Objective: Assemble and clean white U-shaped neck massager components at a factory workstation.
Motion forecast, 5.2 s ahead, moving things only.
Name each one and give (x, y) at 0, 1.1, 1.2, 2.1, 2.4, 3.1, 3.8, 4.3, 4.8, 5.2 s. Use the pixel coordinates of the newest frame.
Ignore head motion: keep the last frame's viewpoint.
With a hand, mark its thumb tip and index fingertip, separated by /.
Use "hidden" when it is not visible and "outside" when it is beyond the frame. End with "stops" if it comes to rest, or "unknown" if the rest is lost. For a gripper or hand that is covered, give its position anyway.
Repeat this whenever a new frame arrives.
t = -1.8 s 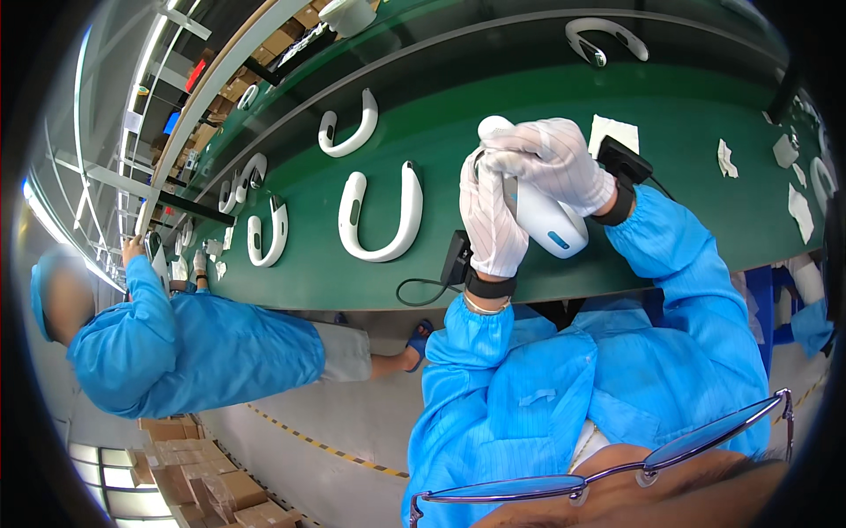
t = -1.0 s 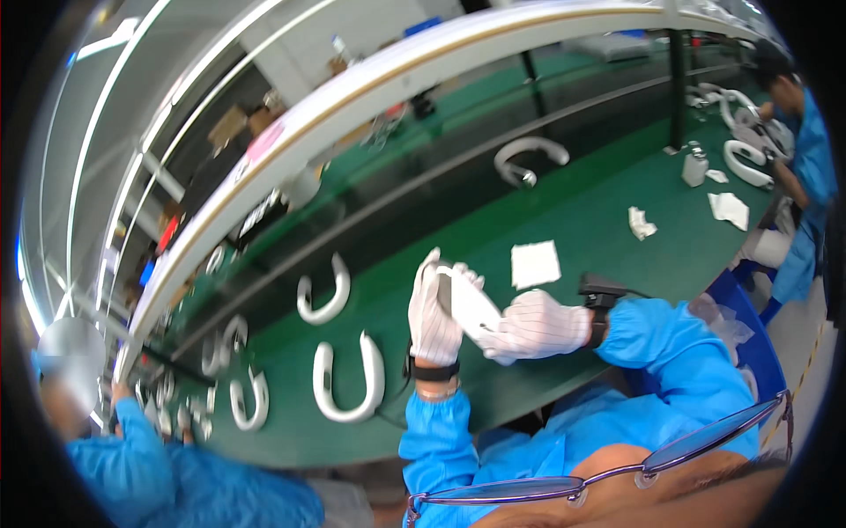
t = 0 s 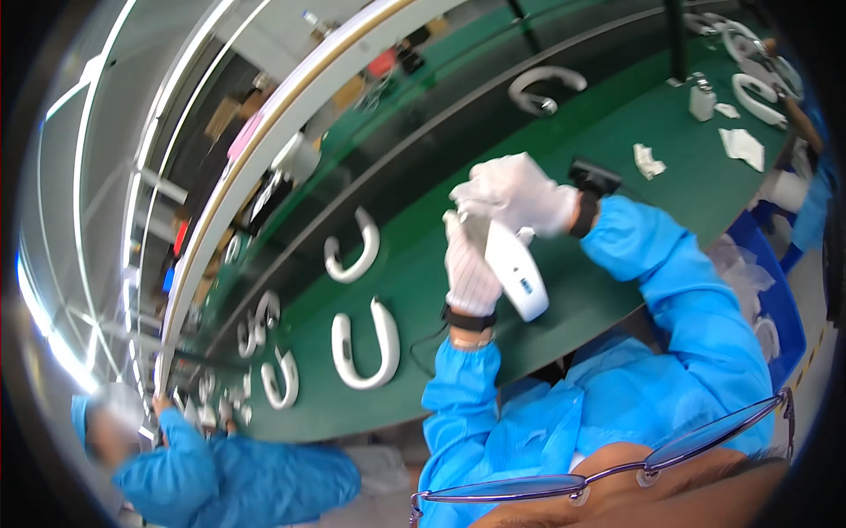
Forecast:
white U-shaped neck massager: (514, 271) (474, 248) (466, 252) (451, 290) (473, 271) (483, 228) (523, 286) (487, 346) (465, 309) (469, 301)
crumpled white wiping cloth: (525, 235) hidden hidden hidden hidden hidden (526, 209) (513, 219) (511, 295) (506, 294)
left hand: (449, 213)/(483, 190) (433, 226)/(460, 224) (429, 227)/(457, 224) (409, 291)/(423, 286) (473, 296)/(467, 284) (455, 265)/(464, 264) (469, 292)/(488, 269) (428, 326)/(442, 299) (478, 345)/(452, 321) (477, 333)/(453, 308)
right hand: (473, 207)/(476, 199) (498, 286)/(484, 280) (487, 272)/(471, 266) (448, 311)/(455, 301) (473, 305)/(474, 302) (492, 281)/(485, 260) (519, 215)/(515, 195) (513, 221)/(502, 203) (506, 299)/(502, 291) (504, 296)/(504, 290)

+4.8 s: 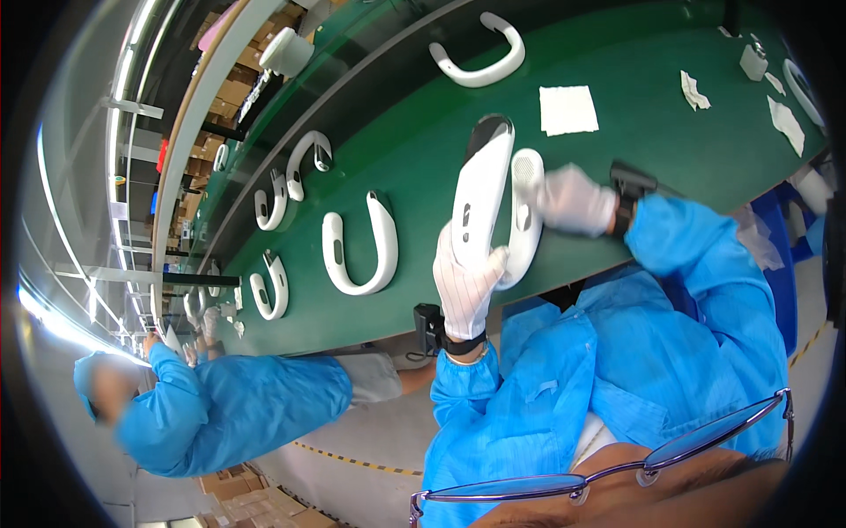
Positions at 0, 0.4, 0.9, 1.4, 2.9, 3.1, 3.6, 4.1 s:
white U-shaped neck massager: (485, 205) (490, 195) (496, 191) (462, 211) (459, 263) (445, 246) (427, 55) (482, 3)
crumpled white wiping cloth: (535, 195) (529, 193) (534, 172) (537, 158) (548, 206) (542, 195) (480, 53) (487, 73)
left hand: (497, 250)/(467, 218) (497, 235)/(470, 202) (494, 232)/(463, 204) (448, 236)/(421, 223) (467, 212)/(466, 186) (453, 176)/(463, 162) (426, 190)/(433, 185) (443, 209)/(452, 218)
right hand: (529, 199)/(525, 189) (526, 195)/(527, 188) (549, 180)/(536, 163) (547, 159)/(546, 156) (545, 191)/(541, 191) (538, 184)/(535, 184) (479, 55)/(486, 52) (490, 68)/(488, 77)

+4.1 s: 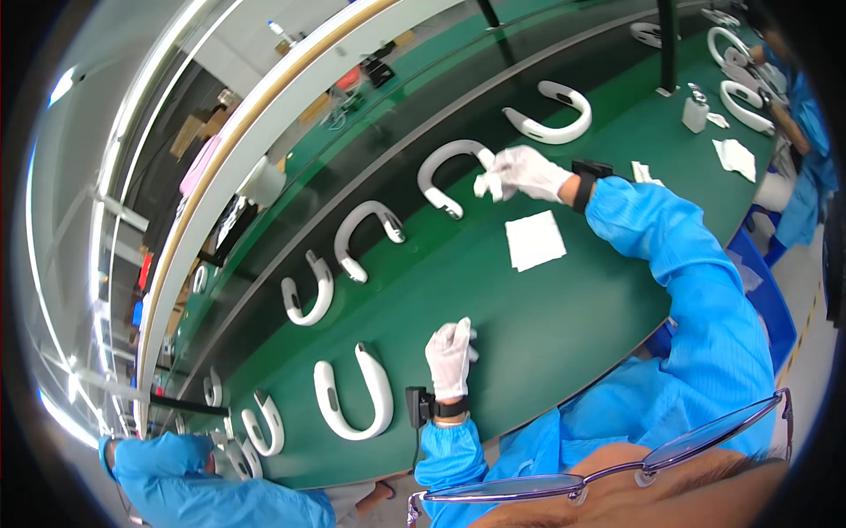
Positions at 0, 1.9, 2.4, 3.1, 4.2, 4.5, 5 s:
white U-shaped neck massager: (311, 306) (320, 229) (355, 310) (387, 386) (371, 395) (377, 387) (363, 389)
crumpled white wiping cloth: (490, 185) (558, 306) (508, 309) hidden hidden hidden (425, 397)
left hand: (462, 324)/(470, 332) (343, 237)/(337, 243) (427, 332)/(409, 307) (480, 390)/(466, 375) (388, 401)/(417, 362) (345, 393)/(389, 339) (326, 363)/(348, 340)
right hand: (493, 179)/(491, 188) (558, 302)/(543, 290) (509, 315)/(495, 304) (420, 391)/(402, 376) (390, 361)/(361, 325) (365, 382)/(338, 337) (433, 384)/(399, 381)

